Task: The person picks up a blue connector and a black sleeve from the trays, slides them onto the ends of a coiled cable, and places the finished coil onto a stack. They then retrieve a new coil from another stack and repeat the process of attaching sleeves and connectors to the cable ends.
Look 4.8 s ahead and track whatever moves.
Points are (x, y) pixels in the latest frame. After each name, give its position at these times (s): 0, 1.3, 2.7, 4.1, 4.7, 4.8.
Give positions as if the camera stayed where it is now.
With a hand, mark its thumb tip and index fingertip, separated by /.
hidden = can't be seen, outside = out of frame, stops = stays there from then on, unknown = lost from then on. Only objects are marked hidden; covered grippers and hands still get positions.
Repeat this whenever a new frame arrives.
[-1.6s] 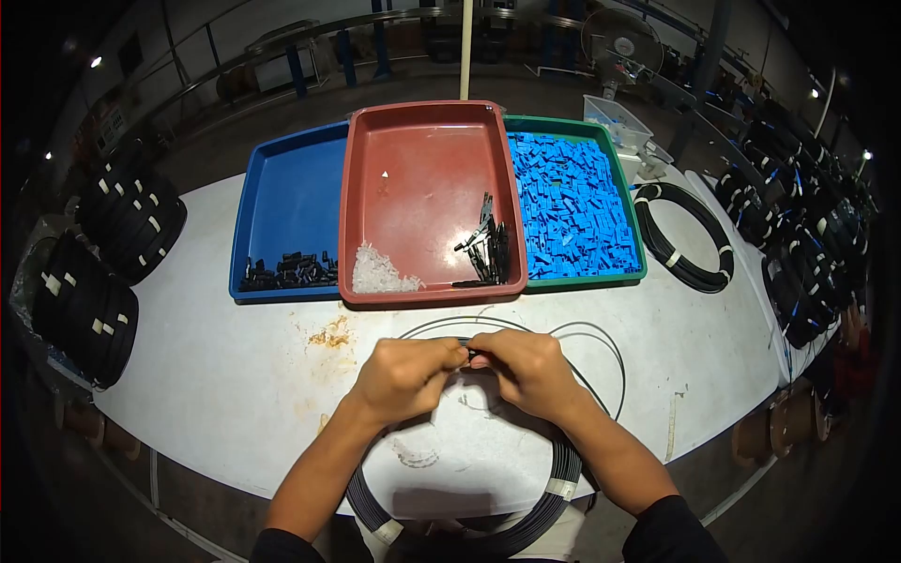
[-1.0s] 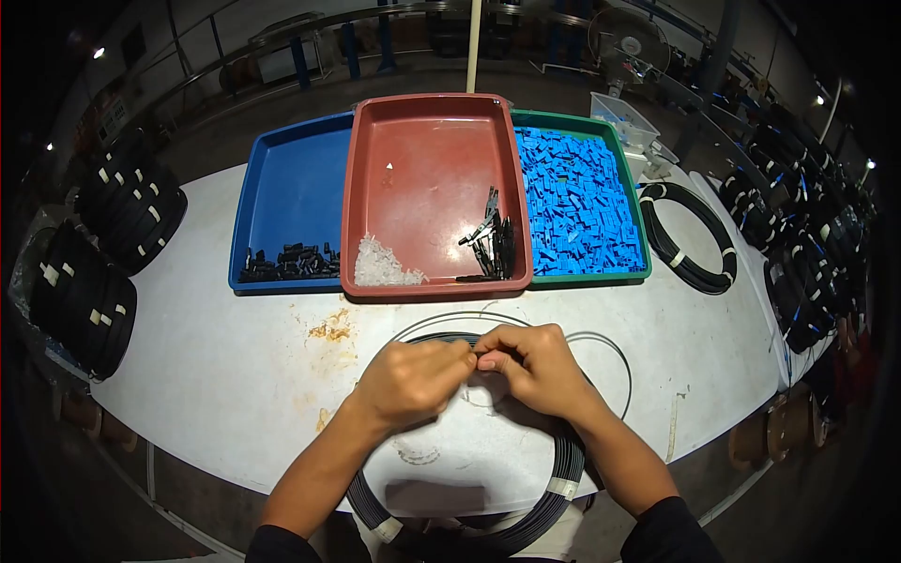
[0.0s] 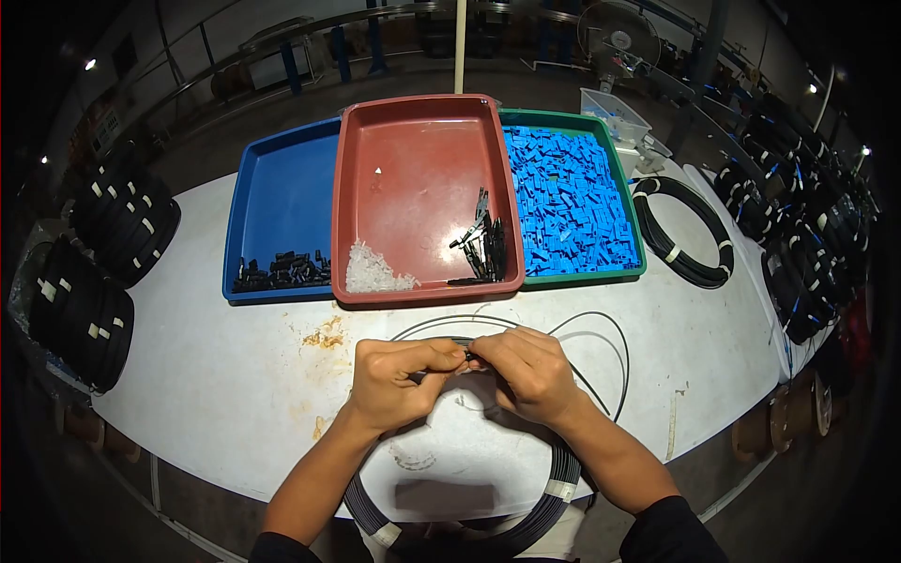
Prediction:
coiled black cable with tape bands: (462, 450) (458, 455) (450, 439) (440, 419) stops
black connector body with sleeve: (469, 353) (455, 349) (445, 359) stops
left hand: (452, 360)/(456, 358) (443, 350)/(440, 341) (346, 243)/(345, 228) (360, 243)/(361, 235) (410, 285)/(414, 282) (409, 282)/(412, 279)
right hand: (483, 361)/(475, 347) (496, 362)/(460, 348) stops

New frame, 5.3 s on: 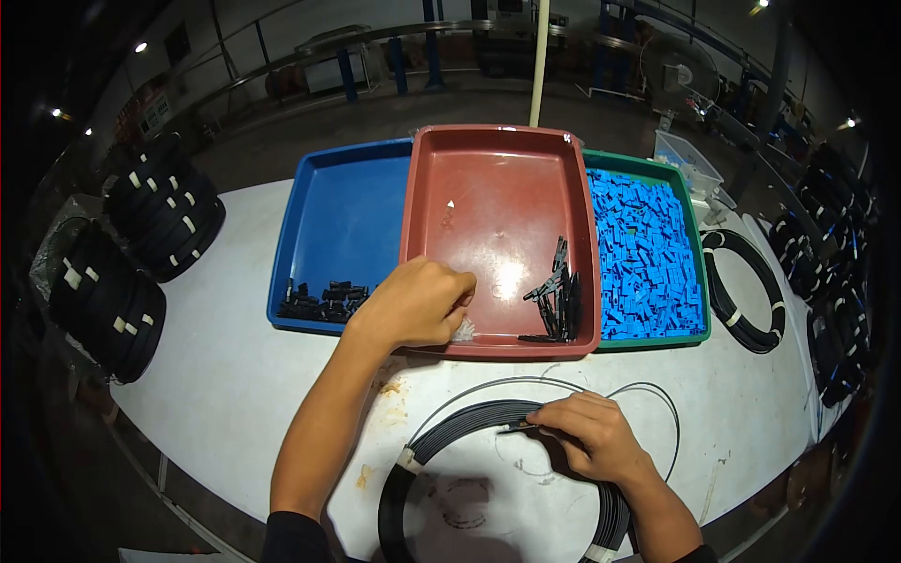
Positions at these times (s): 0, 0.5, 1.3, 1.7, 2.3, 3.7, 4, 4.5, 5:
coiled black cable with tape bands: (503, 493) (508, 520) (512, 522) (513, 521) (511, 521) (514, 521) (514, 521) (519, 521) (535, 523)
black connector body with sleeve: (520, 425) (540, 407) (537, 411) (533, 412) (530, 415) (521, 437) (523, 436) (521, 427) (579, 379)
left hand: (455, 311)/(455, 305) (503, 395)/(506, 381) (509, 414)/(515, 380) (507, 417)/(511, 391) (510, 424)/(514, 405) (501, 432)/(511, 430) (487, 426)/(509, 428) (491, 418)/(505, 418) (500, 402)/(505, 375)
right hand: (548, 433)/(533, 419) (557, 419)/(551, 402) (555, 422)/(553, 407) (557, 423)/(549, 410) (562, 428)/(549, 414) (540, 444)/(545, 433) (539, 441)/(542, 430) (538, 437)/(542, 425) (590, 391)/(595, 381)

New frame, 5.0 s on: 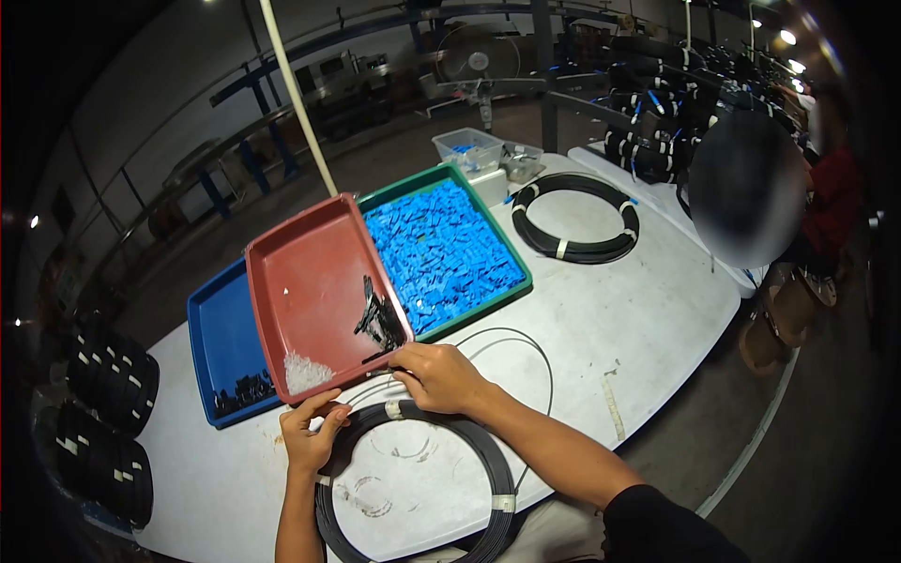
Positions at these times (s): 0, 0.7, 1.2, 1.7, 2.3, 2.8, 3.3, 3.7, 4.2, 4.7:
coiled black cable with tape bands: (414, 490) (410, 467) (409, 439) (410, 438) (410, 437) (409, 437) (403, 457) (403, 487) (390, 496) (386, 495)
black connector body with sleeve: (383, 372) (433, 303) (426, 309) (422, 315) (420, 318) (419, 319) (419, 319) (405, 342) (364, 406) (358, 414)
left hand: (344, 410)/(338, 390) (397, 304)/(402, 290) (435, 267)/(441, 253) (428, 217)/(428, 200) (400, 223)/(406, 211) (417, 250)/(425, 239) (408, 245)/(413, 228) (343, 343)/(336, 341) (352, 416)/(353, 409) (351, 417)/(347, 411)
right hand: (398, 377)/(398, 367) (443, 312)/(445, 304) (439, 315)/(439, 306) (435, 321)/(433, 310) (434, 323)/(432, 313) (432, 325)/(430, 316) (429, 325)/(429, 318) (414, 347)/(411, 338) (385, 409)/(371, 398) (383, 429)/(359, 414)

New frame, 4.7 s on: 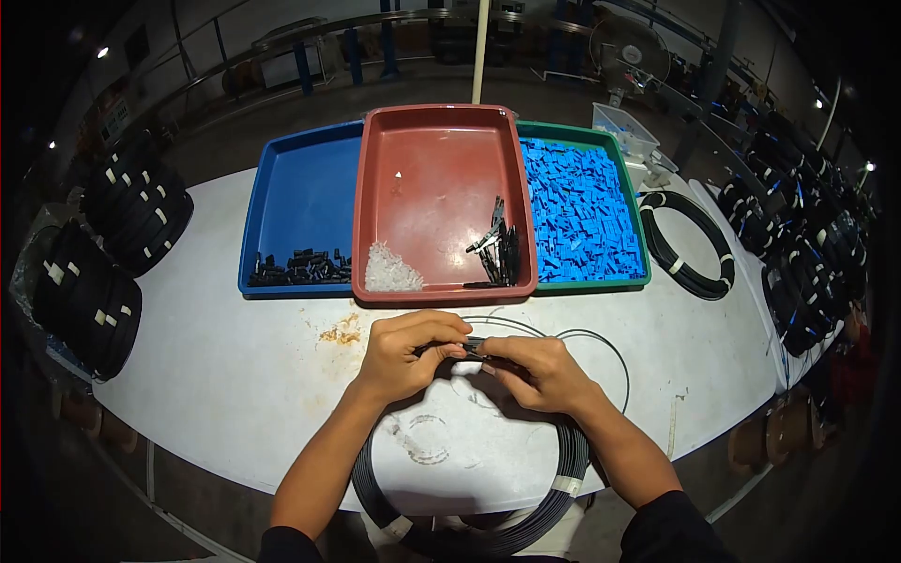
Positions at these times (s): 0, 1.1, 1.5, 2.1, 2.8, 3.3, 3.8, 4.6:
blue connector housing: hidden hidden hidden (444, 323) (466, 345) (465, 360) (468, 361) (470, 354)
black connector body with sleeve: (474, 346) (474, 345) (483, 335) (486, 329) (487, 344) (487, 356) stops
left hand: (459, 347)/(463, 338) (461, 346)/(460, 337) (453, 335)/(457, 321) (452, 333)/(427, 275) (468, 354)/(462, 314) (468, 366)/(472, 319) (471, 366)/(479, 328) (470, 358)/(478, 334)
right hand: (494, 372)/(479, 348) (490, 376)/(474, 349) (503, 339)/(506, 329) (505, 337)/(509, 326) (493, 353)/(500, 339) (502, 359)/(501, 349) stops

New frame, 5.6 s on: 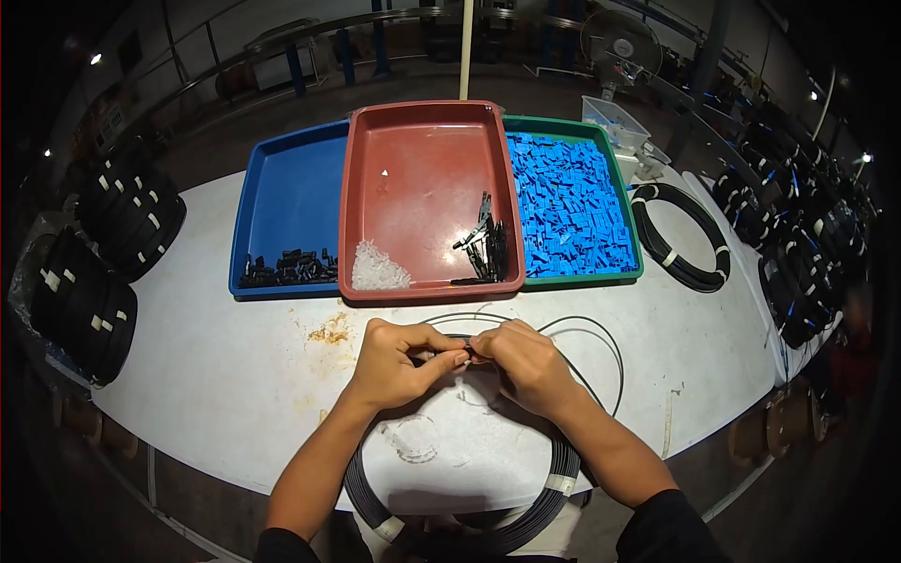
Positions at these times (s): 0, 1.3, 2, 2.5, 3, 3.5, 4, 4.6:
blue connector housing: (463, 346) (466, 343) hidden hidden (445, 347) (360, 325) (367, 366) (381, 335)
black connector body with sleeve: (472, 348) hidden hidden hidden (469, 343) (384, 325) (384, 360) (401, 332)
left hand: (460, 357)/(462, 344) (464, 366)/(463, 354) (462, 365)/(470, 355) (457, 365)/(467, 354) (460, 356)/(439, 277) (377, 341)/(364, 263) (554, 453)/(555, 390) (586, 473)/(582, 429)
right hand: (484, 358)/(480, 345) (486, 361)/(478, 344) (490, 360)/(480, 342) (483, 354)/(478, 351) (480, 352)/(482, 339) (525, 317)/(525, 303) (525, 318)/(519, 303) (573, 319)/(562, 301)

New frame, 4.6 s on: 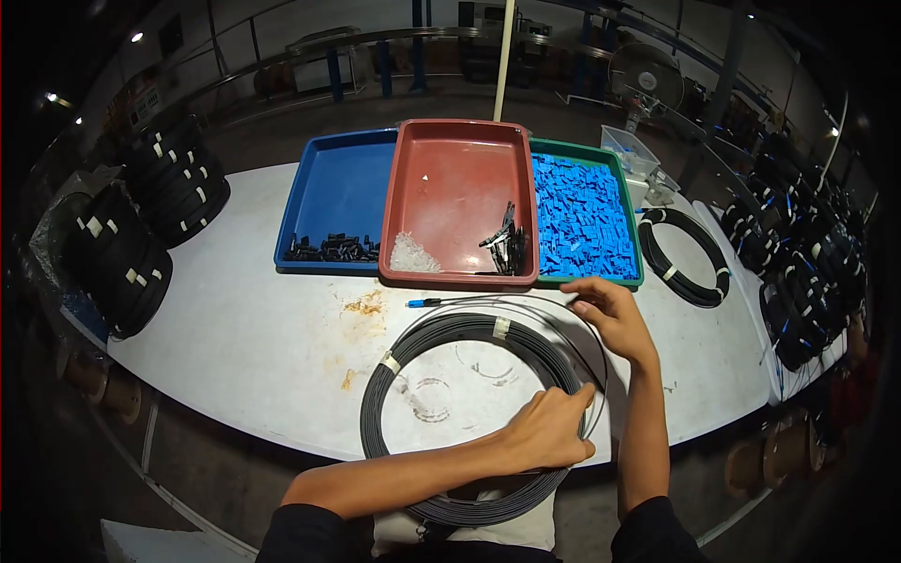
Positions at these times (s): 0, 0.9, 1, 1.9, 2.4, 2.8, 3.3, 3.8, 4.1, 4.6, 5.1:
coiled black cable with tape bands: (473, 419) (430, 395) (425, 395) (430, 409) (438, 409) (436, 408) (435, 408) (422, 400) (419, 386) (410, 378) (409, 377)
left hand: (581, 439)/(579, 401) (320, 291)/(384, 255) (299, 287)/(371, 263) (355, 380)/(335, 323) (364, 366)/(373, 327) (365, 357)/(377, 323) (387, 352)/(402, 317) (395, 350)/(398, 316) (314, 290)/(319, 284) (316, 242)/(320, 238) (327, 239)/(329, 229)
right hand: (576, 305)/(567, 290) (529, 318)/(544, 299) (532, 308)/(541, 293) (520, 293)/(523, 284) (545, 278)/(544, 278) (501, 208)/(502, 206) (380, 247)/(394, 223) (378, 275)/(381, 271) (375, 285)/(378, 282) (375, 289)/(377, 288) (376, 290)/(377, 290)

